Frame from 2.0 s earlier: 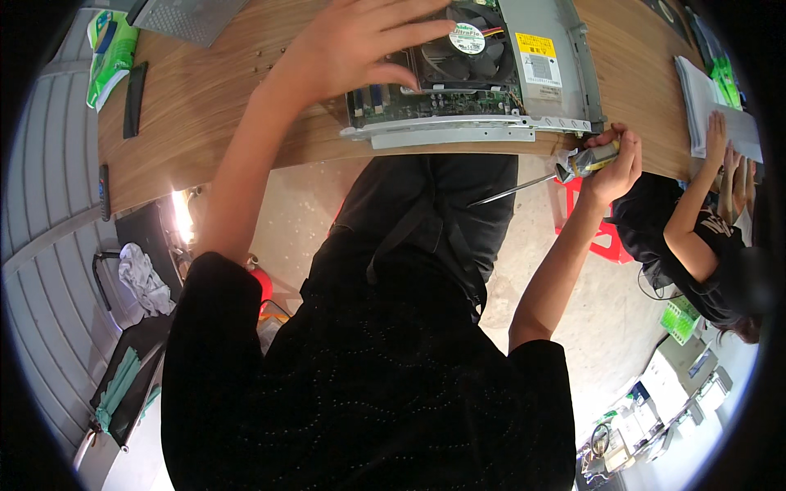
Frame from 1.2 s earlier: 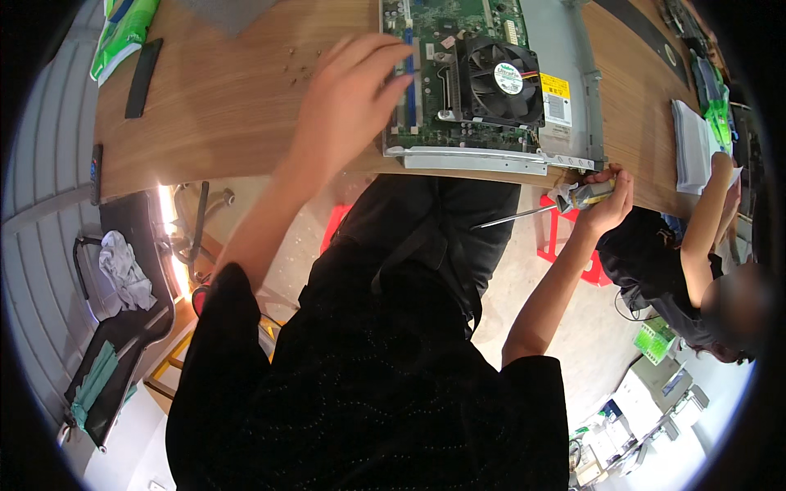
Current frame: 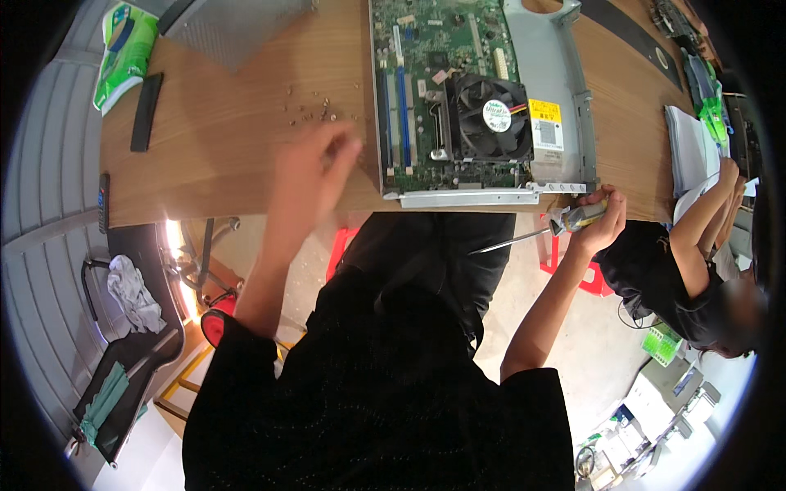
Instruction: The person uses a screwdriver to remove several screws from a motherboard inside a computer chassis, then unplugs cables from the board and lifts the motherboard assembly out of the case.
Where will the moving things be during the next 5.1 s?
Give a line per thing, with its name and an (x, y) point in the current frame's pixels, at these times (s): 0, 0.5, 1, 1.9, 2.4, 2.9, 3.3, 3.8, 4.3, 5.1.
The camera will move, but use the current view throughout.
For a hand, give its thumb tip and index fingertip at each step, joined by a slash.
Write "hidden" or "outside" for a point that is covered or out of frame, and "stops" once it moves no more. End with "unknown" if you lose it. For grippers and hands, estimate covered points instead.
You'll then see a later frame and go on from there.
open metal computer chassis with motherboard: (476, 88) (480, 83) (531, 117) (592, 131) (632, 130) (629, 119) (637, 131) (638, 135) (607, 103) (626, 106)
screwdriver with yellow and gray handle: (553, 228) (539, 230) (573, 249) (620, 273) (674, 288) (695, 276) (701, 260) (675, 255) (680, 257) (652, 291)
left hand: (357, 144)/(349, 121) (377, 150)/(373, 140) (463, 201)/(455, 170) (501, 258)/(502, 248) (480, 146)/(476, 92) (509, 91)/(496, 61) (491, 114)/(487, 78) (481, 154)/(482, 107) (459, 127)/(455, 93) (587, 210)/(611, 160)
right hand: (617, 194)/(602, 188) (594, 184)/(592, 173) (618, 192)/(610, 199) (677, 205)/(662, 219) (730, 231)/(724, 226) (739, 223)/(744, 205) (741, 191)/(736, 187) (733, 183)/(740, 169) (733, 195)/(731, 197) (717, 237)/(714, 237)

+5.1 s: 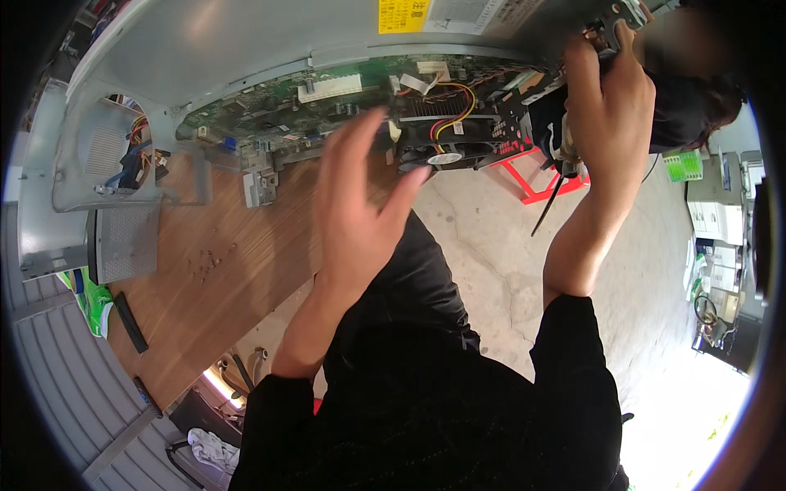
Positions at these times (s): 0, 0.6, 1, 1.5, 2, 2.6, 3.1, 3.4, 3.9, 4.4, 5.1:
open metal computer chassis with motherboard: (350, 59) (356, 57) (357, 53) (363, 52) (361, 54) (351, 63) (347, 70) (362, 73) (378, 65) (393, 52) (398, 48)
left hand: (414, 171)/(377, 118) (429, 162)/(418, 120) (423, 165)/(414, 125) (417, 171)/(415, 128) (419, 175)/(414, 132) (422, 175)/(418, 131) (430, 183)/(416, 130) (428, 193)/(395, 137) (421, 188)/(400, 151) (430, 205)/(432, 188) (435, 209)/(437, 196)
right hand: (579, 38)/(584, 42) (580, 44)/(588, 51) (583, 44)/(591, 41) (582, 49)/(590, 45) (590, 54)/(595, 47) (594, 67)/(597, 56) (602, 62)/(609, 53) (592, 46)/(594, 44) (603, 48)/(603, 45) (607, 48)/(610, 42) (610, 47)/(614, 40)

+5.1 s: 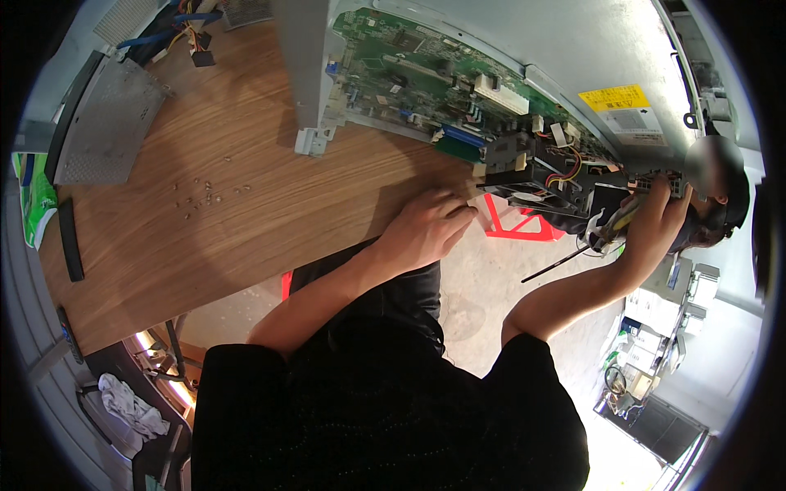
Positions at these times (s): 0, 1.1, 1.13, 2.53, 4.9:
open metal computer chassis with motherboard: (510, 76) (503, 75) (501, 75) (561, 141) (581, 171)
screwdriver with yellow and gray handle: (594, 242) (589, 242) (588, 245) (582, 278) (568, 279)
left hand: (463, 225)/(471, 214) (509, 178)/(497, 132) (504, 178)/(492, 135) (465, 159)/(475, 85) unknown
right hand: (663, 176)/(663, 167) (655, 167)/(662, 163) (653, 169)/(659, 168) (608, 172)/(656, 149) (630, 189)/(665, 150)

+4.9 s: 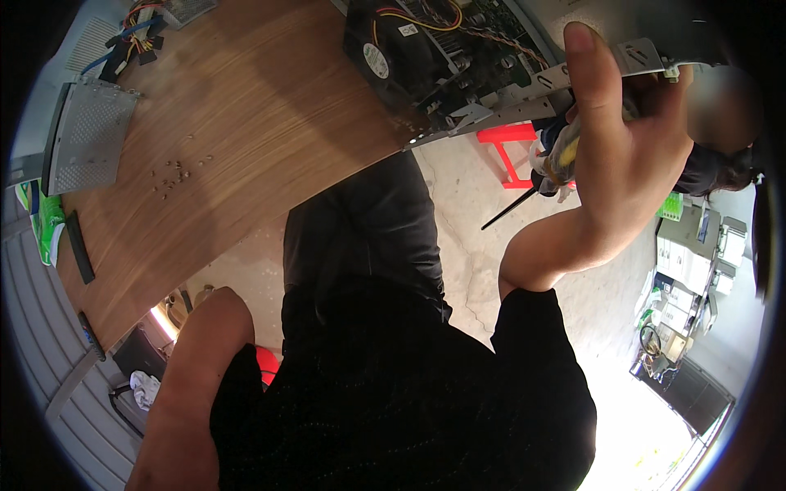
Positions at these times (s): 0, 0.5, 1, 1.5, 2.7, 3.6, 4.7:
open metal computer chassis with motherboard: (510, 25) (503, 21) (501, 16) outside (479, 13) (482, 33) (476, 27)
screwdriver with yellow and gray handle: (540, 184) (540, 182) (540, 182) (542, 180) (544, 174) (533, 174) (501, 186)
right hand: (571, 6)/outside (574, 38)/(611, 39) (569, 36)/(620, 41) (572, 37)/(619, 32) (577, 48)/(608, 49) (589, 54)/(619, 47) (507, 102)/(538, 63)

